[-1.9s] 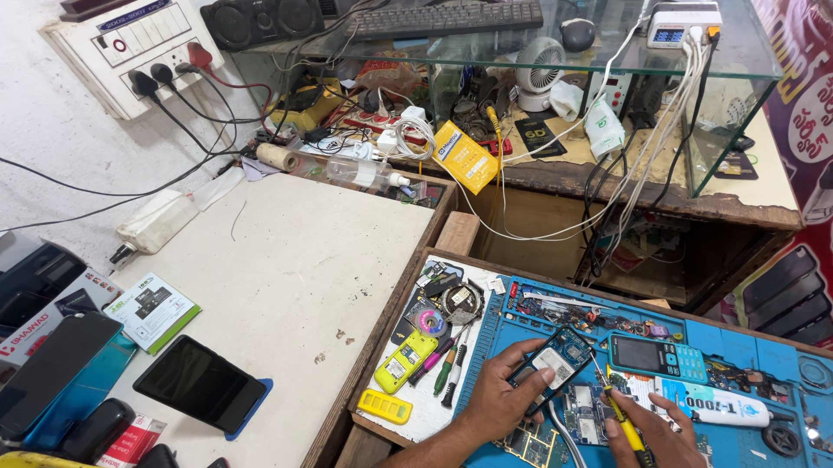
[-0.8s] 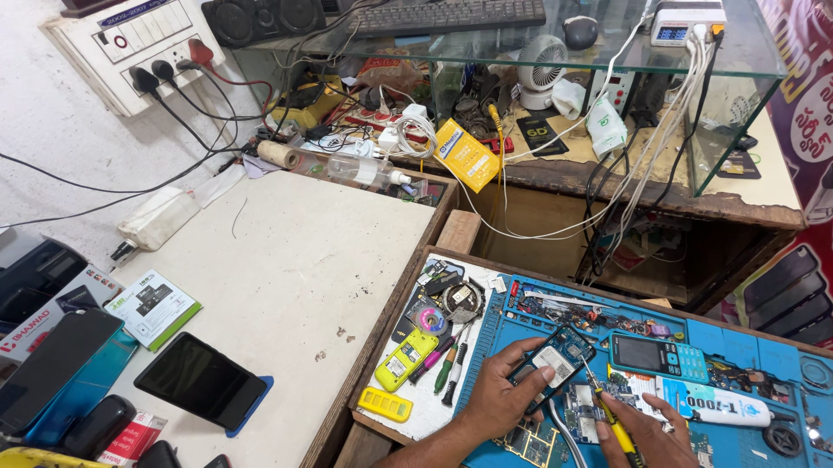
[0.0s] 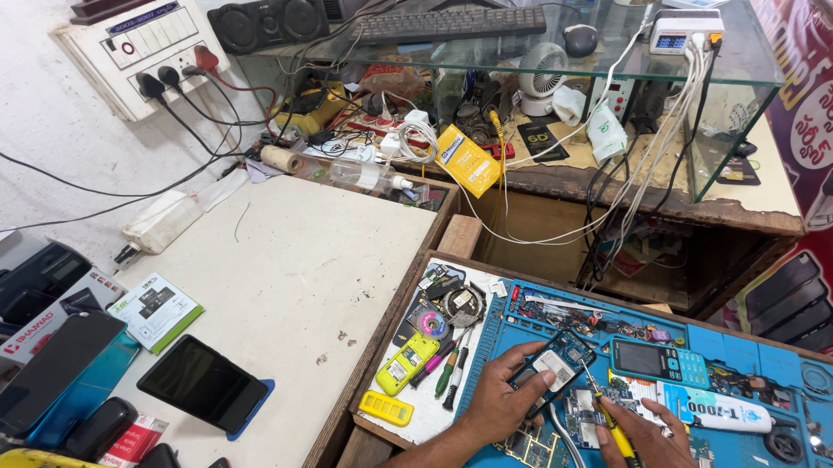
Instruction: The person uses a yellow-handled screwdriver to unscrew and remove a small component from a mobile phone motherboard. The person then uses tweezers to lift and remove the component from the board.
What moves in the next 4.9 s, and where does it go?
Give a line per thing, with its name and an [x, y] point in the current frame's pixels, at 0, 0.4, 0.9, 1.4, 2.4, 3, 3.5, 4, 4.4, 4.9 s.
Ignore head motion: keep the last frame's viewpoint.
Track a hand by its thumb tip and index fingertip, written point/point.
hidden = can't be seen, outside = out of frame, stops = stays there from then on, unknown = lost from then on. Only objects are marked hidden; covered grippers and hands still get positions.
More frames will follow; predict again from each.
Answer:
yellow-handled screwdriver: [613, 428] [613, 427] [612, 427] [613, 425] [613, 426] [616, 432] [637, 425] [631, 423] stops
right hand: [599, 425]/[608, 402] [599, 426]/[607, 403] [598, 428]/[607, 401] [598, 426]/[607, 400] [597, 423]/[606, 399] [604, 424]/[608, 402] [626, 426]/[615, 404] [618, 429]/[614, 410] [620, 428]/[615, 411] [613, 425]/[613, 410]

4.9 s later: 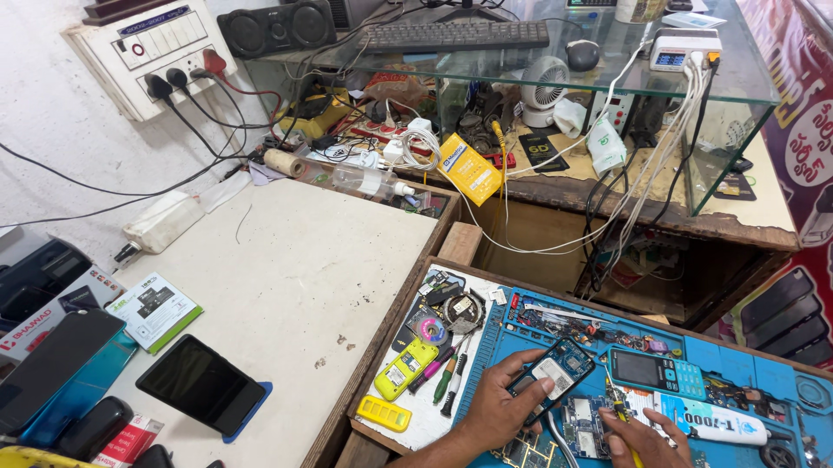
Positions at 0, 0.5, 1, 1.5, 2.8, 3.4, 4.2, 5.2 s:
opened black keypad phone with exposed motherboard: [551, 377] [553, 378] [551, 378] [552, 377] [551, 378] [550, 376] [565, 396] [574, 409]
yellow-handled screwdriver: [626, 429] [627, 429] [628, 427] [629, 427] [631, 428] [634, 424] [663, 419] [651, 441]
left hand: [548, 382]/[551, 358] [548, 384]/[550, 358] [549, 383]/[551, 358] [549, 383]/[551, 358] [547, 382]/[549, 357] [547, 382]/[548, 355] [561, 404]/[569, 376] [571, 422]/[576, 387]
right hand: [611, 436]/[610, 421] [613, 435]/[610, 420] [612, 433]/[615, 419] [613, 433]/[616, 418] [614, 430]/[618, 416] [615, 429]/[622, 413] [642, 417]/[650, 390] [627, 426]/[622, 414]

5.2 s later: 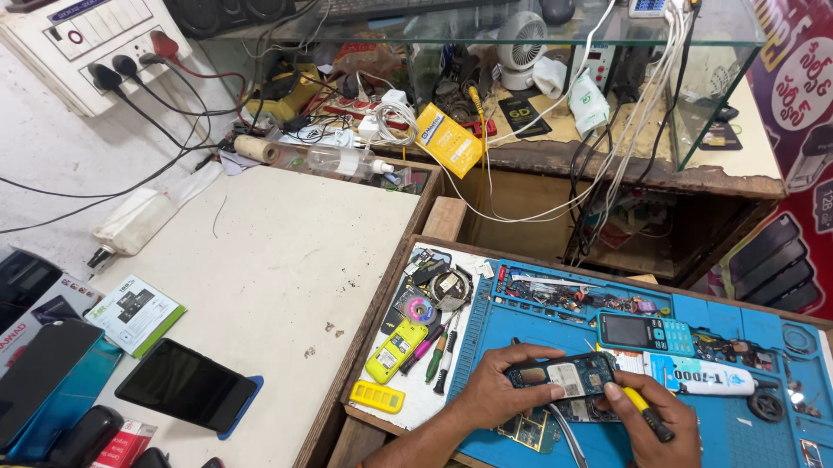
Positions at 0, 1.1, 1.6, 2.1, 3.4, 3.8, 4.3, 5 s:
opened black keypad phone with exposed motherboard: [561, 378] [602, 367] [602, 371] [596, 365] [570, 356] [571, 363] [573, 370] [575, 374]
yellow-handled screwdriver: [638, 402] [679, 400] [681, 405] [673, 397] [641, 398] [642, 390] stops
right hand: [615, 389]/[610, 378] [660, 375]/[650, 372] [660, 381]/[649, 376] [653, 377]/[641, 373] [617, 388]/[624, 370] [605, 397]/[629, 357] [596, 404]/[619, 360] [599, 404]/[620, 365]

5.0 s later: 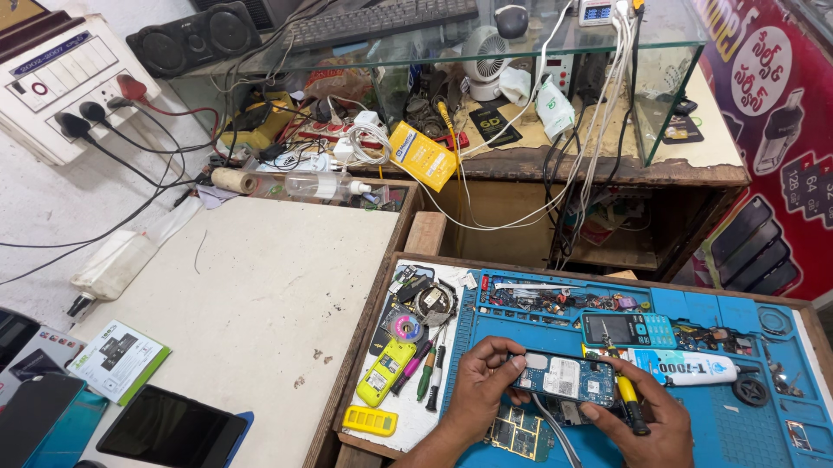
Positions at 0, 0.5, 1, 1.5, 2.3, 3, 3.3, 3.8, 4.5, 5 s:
opened black keypad phone with exposed motherboard: [561, 377] [560, 378] [551, 376] [549, 371] [560, 380] [543, 374] [543, 374] [543, 375] stops
yellow-handled screwdriver: [625, 387] [623, 389] [614, 390] [612, 385] [628, 386] [603, 385] [604, 386] [605, 391] [610, 396] [609, 398]
left hand: [521, 361]/[523, 353] [518, 358]/[521, 354] [514, 353]/[515, 347] [514, 352]/[512, 331] [535, 375]/[532, 349] [517, 360]/[514, 337] [520, 366]/[516, 337] [518, 366]/[514, 334] [499, 349]/[519, 342] [490, 342]/[522, 342]
right hand: [588, 405]/[604, 363] [581, 406]/[604, 364] [569, 408]/[596, 364] [572, 403]/[594, 357] [606, 384]/[608, 361] [564, 410]/[586, 360] [567, 405]/[587, 362] [566, 412]/[587, 363] [570, 420]/[593, 367] [569, 425]/[590, 368]

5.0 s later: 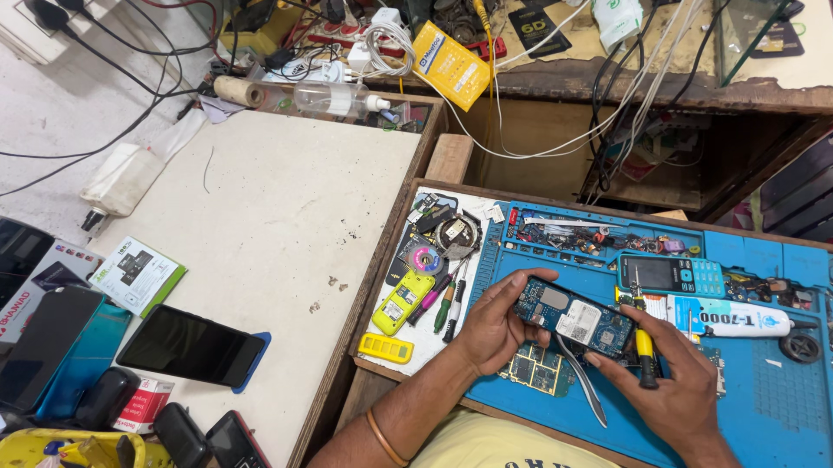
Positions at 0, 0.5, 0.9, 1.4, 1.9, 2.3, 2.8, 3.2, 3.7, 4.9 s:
opened black keypad phone with exposed motherboard: [575, 317] [580, 317] [585, 315] [587, 309] [592, 332] [590, 321] [590, 325] [595, 334] [591, 340] [585, 334]
yellow-handled screwdriver: [643, 339] [648, 341] [652, 339] [667, 336] [677, 359] [675, 348] [669, 343] [673, 344] [668, 343] [664, 347]
left hand: [518, 275]/[553, 277] [524, 279]/[556, 274] [546, 298]/[559, 273] [550, 305]/[557, 283] [553, 336]/[558, 330] [559, 323]/[552, 303] [565, 331]/[558, 303] [574, 342]/[575, 320] [577, 352]/[579, 327] [571, 341]/[571, 330]
right hand: [594, 362]/[625, 308] [599, 359]/[632, 305] [602, 356]/[635, 304] [632, 339]/[648, 302] [633, 351]/[663, 333] [636, 338]/[656, 324] [641, 331]/[652, 318] [647, 328]/[654, 310] [643, 326]/[646, 309] [639, 324]/[633, 325]

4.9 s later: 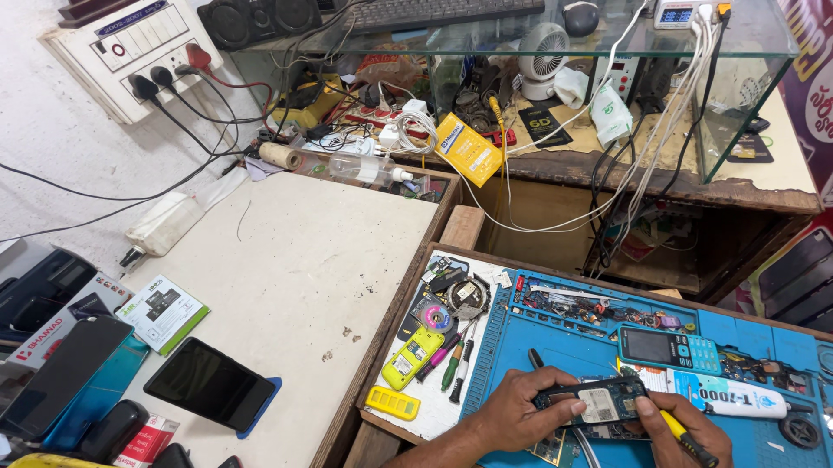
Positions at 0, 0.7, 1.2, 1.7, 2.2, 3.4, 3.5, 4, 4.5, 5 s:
opened black keypad phone with exposed motherboard: [592, 403] [591, 398] [591, 401] [592, 400] [587, 396] [543, 355] [538, 348] [547, 360] [542, 353] [554, 361]
yellow-handled screwdriver: [673, 425] [666, 419] [665, 420] [655, 423] [646, 424] hidden hidden [543, 452] [631, 411] [617, 416]
left hand: [577, 406]/[578, 395] [577, 402]/[576, 392] [582, 405]/[584, 393] [581, 404]/[582, 393] [581, 402]/[582, 390] [539, 349]/[539, 331] [534, 346]/[534, 327] [546, 354]/[543, 327] [543, 352]/[545, 327] [553, 364]/[558, 339]
right hand: [647, 398]/[641, 399] [642, 399]/[638, 393] [642, 399]/[638, 393] [620, 408]/[626, 402] [612, 413]/[619, 408] [581, 462]/[577, 437] outside/[581, 449] [560, 452]/[566, 430] [613, 406]/[622, 374] [598, 408]/[604, 375]

